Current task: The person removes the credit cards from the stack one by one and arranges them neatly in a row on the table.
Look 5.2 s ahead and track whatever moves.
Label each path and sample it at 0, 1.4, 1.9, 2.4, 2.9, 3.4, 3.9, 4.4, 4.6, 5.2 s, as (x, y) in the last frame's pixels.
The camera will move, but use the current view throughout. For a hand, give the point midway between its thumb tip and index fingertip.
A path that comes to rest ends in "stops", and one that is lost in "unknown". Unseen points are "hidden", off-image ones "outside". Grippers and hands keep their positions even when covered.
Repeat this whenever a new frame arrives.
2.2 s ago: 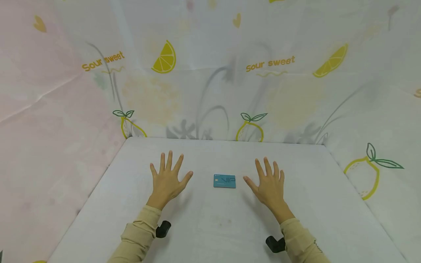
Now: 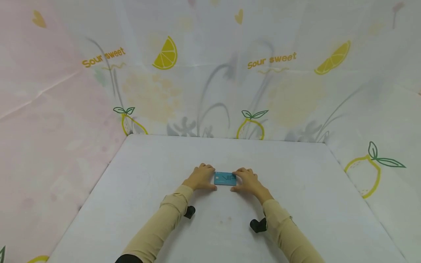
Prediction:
blue VIP card: (226, 179) (225, 180) (224, 180) (223, 179) (213, 187) (202, 198) (196, 201) (191, 204) stops
left hand: (213, 179) (213, 181) (214, 182) (213, 182) (203, 188) (191, 199) (186, 203) (181, 205) stops
right hand: (228, 182) (229, 182) (228, 181) (224, 180) (217, 190) (205, 201) (200, 204) stops

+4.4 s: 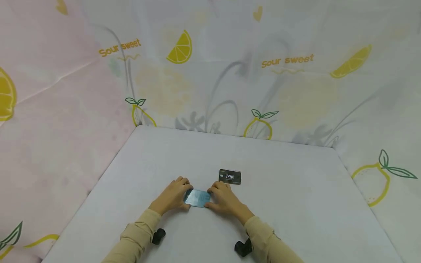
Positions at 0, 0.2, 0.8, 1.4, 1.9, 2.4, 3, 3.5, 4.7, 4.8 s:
left hand: (187, 199) (187, 198) (187, 199) (198, 191) (213, 178) (221, 173) stops
right hand: (202, 200) (202, 199) (202, 198) (214, 187) (227, 179) (233, 177) stops

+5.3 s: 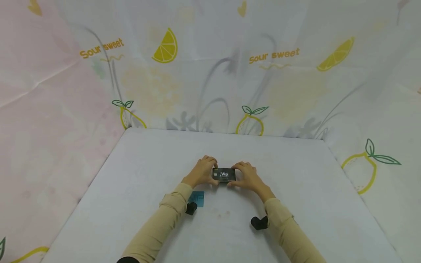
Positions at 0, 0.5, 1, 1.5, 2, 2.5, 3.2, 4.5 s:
black card with white Vip lettering: (224, 175) (225, 183) (226, 189) (229, 195) (228, 197) (225, 198) stops
left hand: (214, 176) (216, 185) (215, 192) (218, 196) (217, 198) (214, 200) (212, 189) (213, 175)
right hand: (226, 177) (230, 185) (230, 192) (232, 197) (232, 199) (229, 200) (229, 198) (226, 176)

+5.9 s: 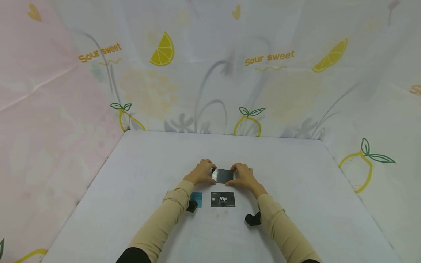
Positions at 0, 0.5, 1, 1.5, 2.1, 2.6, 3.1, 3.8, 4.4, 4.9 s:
plain black chip card: (222, 176) (223, 176) (223, 176) (222, 177) (222, 177) (231, 179) (248, 185) (260, 197) (259, 204) (258, 204)
left hand: (213, 176) (213, 175) (212, 176) (212, 176) (213, 177) (221, 180) (236, 185) (248, 198) (246, 205) (247, 205)
right hand: (225, 178) (225, 179) (225, 178) (225, 178) (226, 179) (236, 181) (252, 187) (265, 199) (264, 205) (262, 205)

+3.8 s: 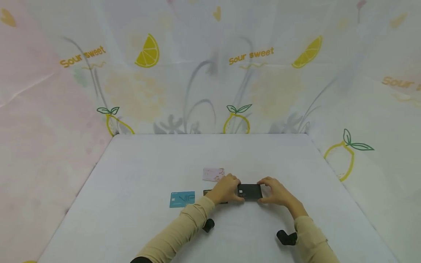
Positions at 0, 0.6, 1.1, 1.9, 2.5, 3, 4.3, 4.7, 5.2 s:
left hand: (238, 194) (237, 201) (237, 201) (208, 170) (205, 174) stops
right hand: (255, 194) (254, 200) (252, 200) (230, 176) (212, 177) stops

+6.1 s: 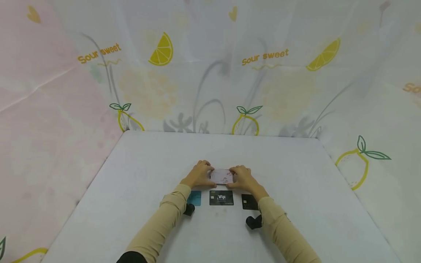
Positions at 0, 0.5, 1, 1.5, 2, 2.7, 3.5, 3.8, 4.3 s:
pink floral card: (222, 176) (246, 172) (274, 181) (291, 193) (294, 198) (293, 199) stops
left hand: (213, 178) (237, 175) (262, 186) (276, 198) (281, 204) (281, 203) (240, 168) (219, 170) (214, 175)
right hand: (225, 179) (251, 175) (277, 184) (293, 196) (297, 202) (297, 202) (267, 176) (239, 170) (222, 174)

